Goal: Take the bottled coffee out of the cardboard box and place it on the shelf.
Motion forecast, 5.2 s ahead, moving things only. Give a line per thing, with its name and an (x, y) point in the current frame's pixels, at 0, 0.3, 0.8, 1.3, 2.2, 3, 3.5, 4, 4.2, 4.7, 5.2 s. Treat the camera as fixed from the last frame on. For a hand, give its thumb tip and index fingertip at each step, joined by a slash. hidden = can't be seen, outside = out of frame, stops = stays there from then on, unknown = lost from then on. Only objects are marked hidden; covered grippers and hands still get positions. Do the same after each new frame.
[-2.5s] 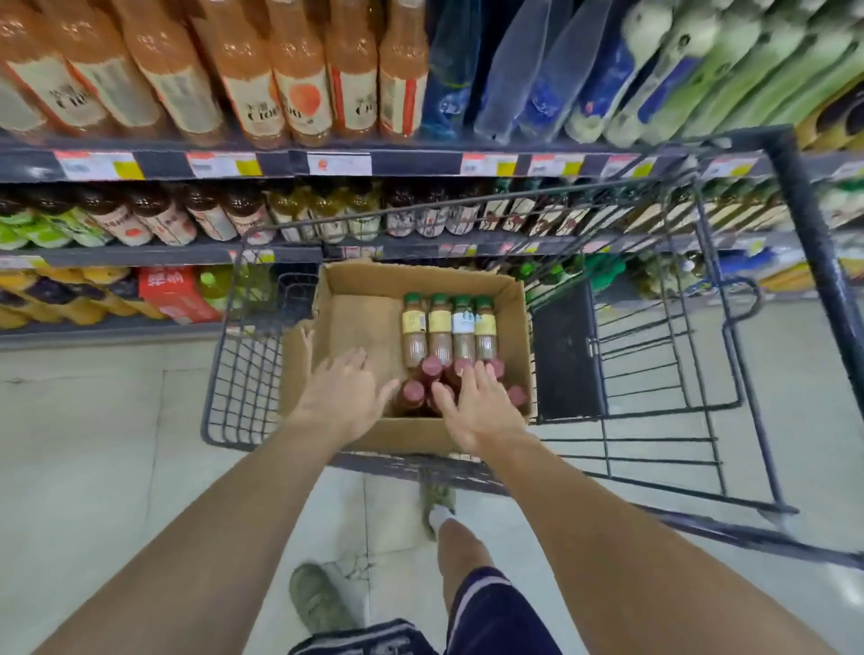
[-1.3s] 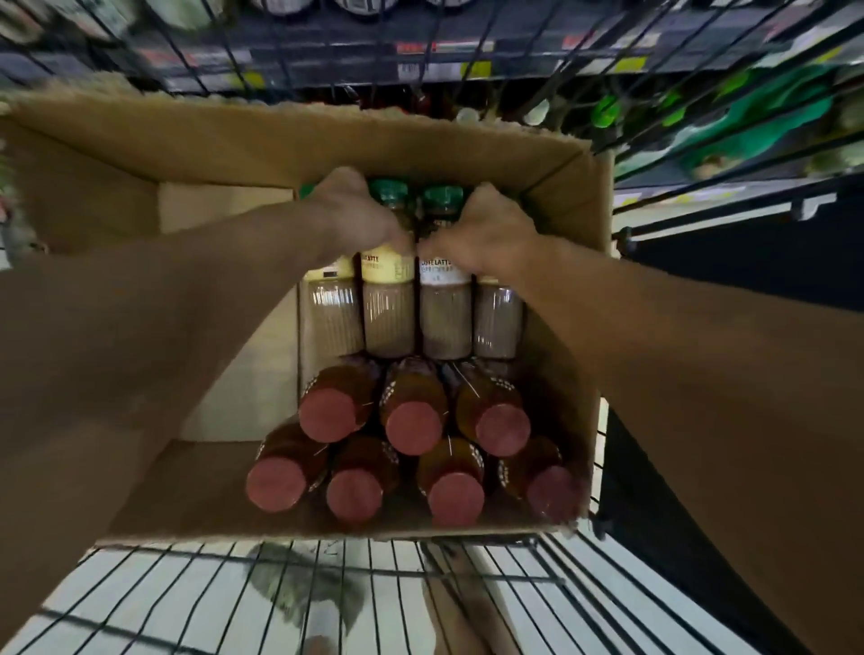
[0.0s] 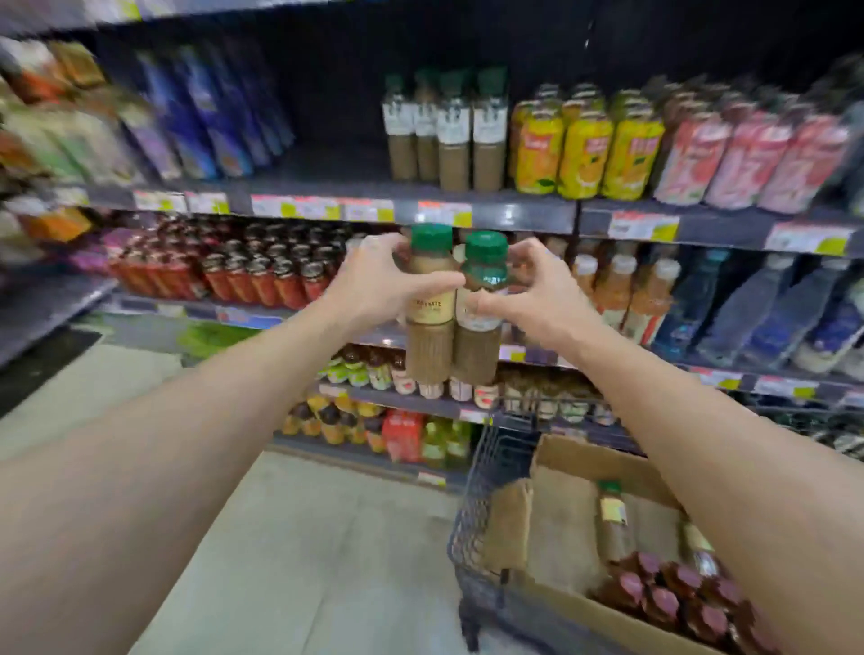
yellow-label Starbucks coffee bottle: (431, 305) (277, 205) (268, 146) (300, 124) (311, 143) (312, 143) (314, 145) (314, 147) (315, 147) (315, 148) (363, 144)
white-label Starbucks coffee bottle: (479, 309) (350, 209) (313, 150) (338, 129) (354, 152) (352, 151) (398, 152) (425, 146) stops
left hand: (474, 274)/(436, 260) (306, 143)/(274, 150) (289, 108)/(260, 111) (314, 90)/(298, 83) (321, 126)/(309, 115) (322, 144)/(308, 133) (323, 146)/(309, 137) (322, 145)/(310, 135) (322, 145)/(309, 135) (322, 145)/(311, 135) (369, 150)/(357, 142)
right hand: (466, 302)/(492, 265) (304, 169)/(347, 128) (285, 124)/(313, 106) (313, 103)/(339, 86) (319, 165)/(365, 130) (325, 167)/(348, 144) (369, 168)/(392, 149) (403, 161)/(428, 140) (406, 160)/(431, 139) (401, 169)/(438, 164) (401, 201)/(447, 187)

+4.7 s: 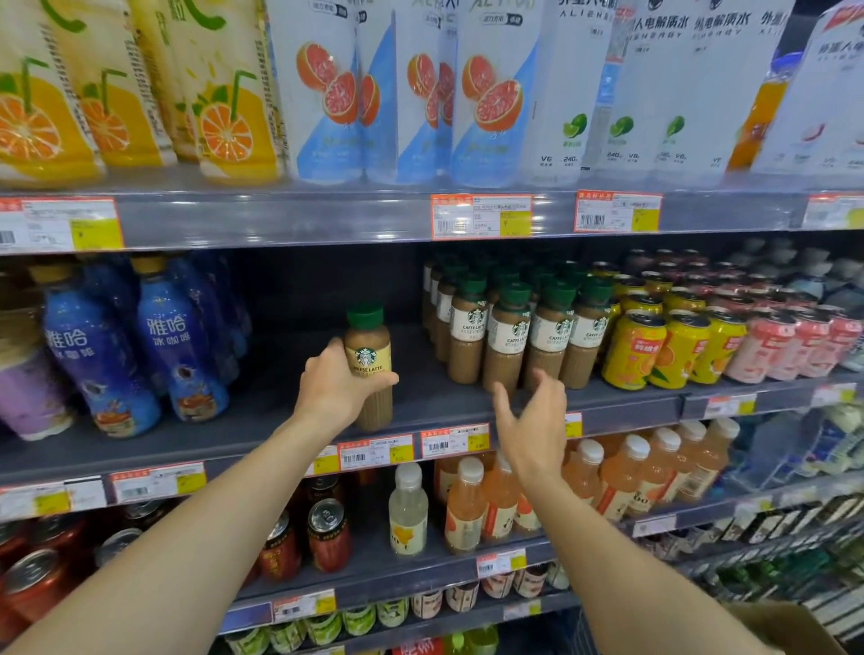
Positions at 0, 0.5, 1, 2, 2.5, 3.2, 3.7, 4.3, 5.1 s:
yellow-label Starbucks coffee bottle: (370, 370) (439, 357) (470, 341) stops
left hand: (399, 374)/(361, 354) (468, 373)/(430, 355) (492, 371)/(460, 349) (488, 387)/(444, 375) (526, 554)/(470, 510) outside outside outside outside
right hand: (501, 386)/(537, 371) (500, 422)/(543, 391) (502, 427)/(542, 392) (502, 428)/(539, 393) (562, 555)/(579, 504) outside outside outside outside

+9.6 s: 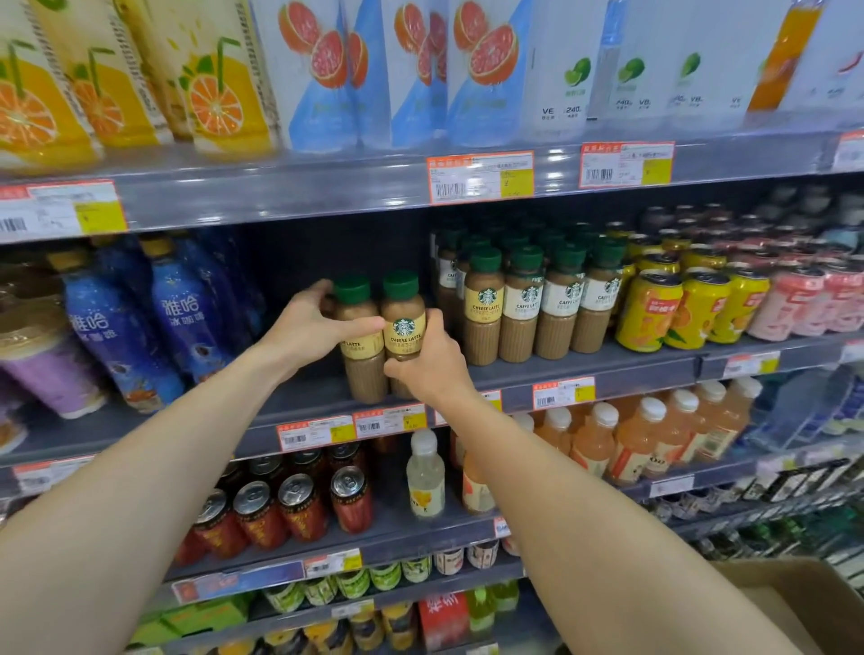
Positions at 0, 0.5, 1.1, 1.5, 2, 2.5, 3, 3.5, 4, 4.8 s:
yellow-label Starbucks coffee bottle: (360, 340) (362, 341) (366, 341) (401, 335) (405, 336) (424, 333) (483, 320) (490, 312) stops
yellow-label Starbucks coffee bottle: (404, 335) (407, 334) (521, 313) (536, 312) stops
left hand: (385, 320)/(361, 289) (382, 334)/(361, 297) (387, 331)/(365, 296) (421, 328)/(403, 293) (426, 328)/(408, 295) (450, 337)/(428, 297) (511, 321)/(489, 280) (520, 311)/(488, 284) (528, 324)/(489, 308) (581, 597)/(531, 533)
right hand: (381, 367)/(413, 322) (389, 361)/(420, 336) (494, 340)/(522, 319) (516, 335)/(541, 314) (515, 343)/(547, 316) (518, 363)/(571, 342) (519, 375)/(572, 343) (518, 374)/(571, 344) (518, 375)/(570, 345) (591, 597)/(592, 516)

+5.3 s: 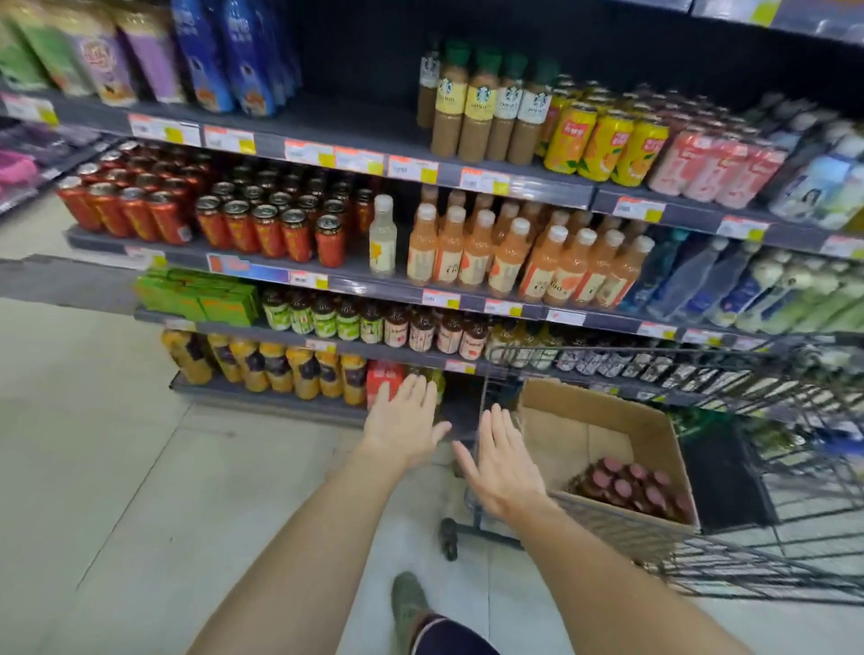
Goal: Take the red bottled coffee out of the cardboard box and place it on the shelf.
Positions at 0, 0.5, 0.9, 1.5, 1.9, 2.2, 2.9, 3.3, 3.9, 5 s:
red Costa coffee bottle: (606, 471) (606, 471) (606, 471) (606, 471) (608, 460) (595, 400) (406, 227) (299, 141) (316, 56) (306, 66)
red Costa coffee bottle: (632, 477) (632, 477) (632, 477) (632, 477) (626, 463) (620, 400) (450, 233) (344, 155) (347, 67) (346, 80)
left hand: (447, 418)/(430, 376) (575, 466)/(553, 425) (650, 468)/(626, 447) (617, 464)/(605, 450) (607, 466)/(607, 457) (598, 408)/(589, 394) (411, 191)/(397, 171) (309, 99)/(295, 74) (325, 30)/(323, 16) (325, 104)/(315, 82)
right hand: (457, 442)/(487, 407) (569, 486)/(599, 458) (672, 474)/(667, 462) (642, 480)/(633, 453) (630, 468)/(628, 461) (614, 409)/(618, 403) (434, 192)/(438, 189) (329, 107)/(338, 117) (333, 26)/(352, 37) (332, 105)/(357, 94)

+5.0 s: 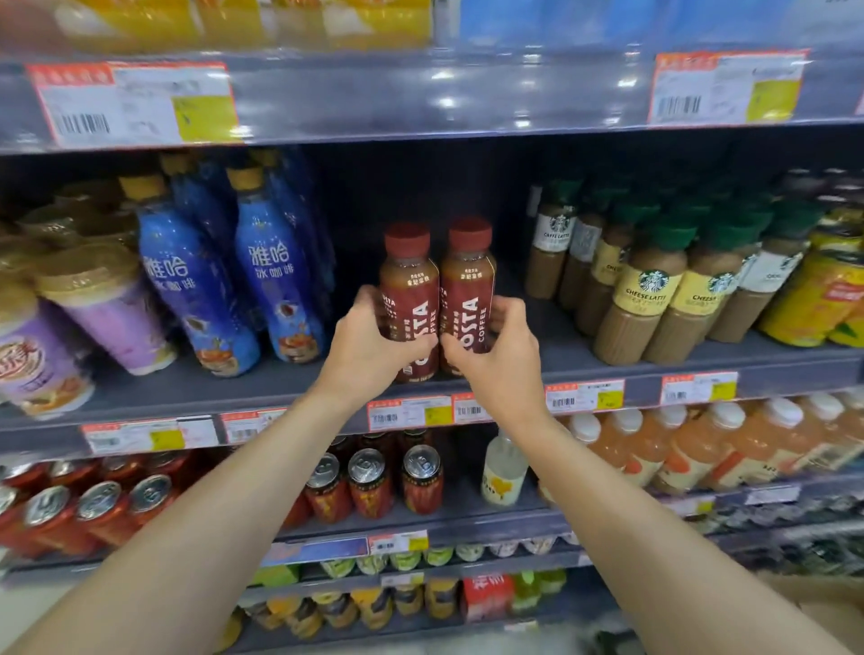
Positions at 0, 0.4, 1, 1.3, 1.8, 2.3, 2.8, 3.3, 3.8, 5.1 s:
red Costa coffee bottle: (409, 303) (408, 309) (407, 309) (408, 307) (407, 305) (447, 267) (465, 241) (470, 239) (522, 276) hidden
red Costa coffee bottle: (467, 296) (472, 284) (504, 242) (506, 242) (506, 242) (506, 242) (506, 242) (506, 242) (506, 242) hidden
left hand: (434, 339)/(405, 302) (436, 345)/(404, 299) (435, 345)/(404, 297) (434, 343)/(403, 296) (434, 344)/(405, 296) (466, 298)/(430, 265) (481, 270)/(451, 243) (492, 292)/(439, 270) (489, 456)/(441, 416) outside
right hand: (443, 336)/(478, 305) (449, 325)/(483, 303) (489, 269)/(520, 260) (489, 271)/(521, 260) (468, 278)/(505, 275) (465, 345)/(506, 337) (465, 348)/(507, 351) (472, 352)/(505, 332) (513, 467)/(540, 399) outside

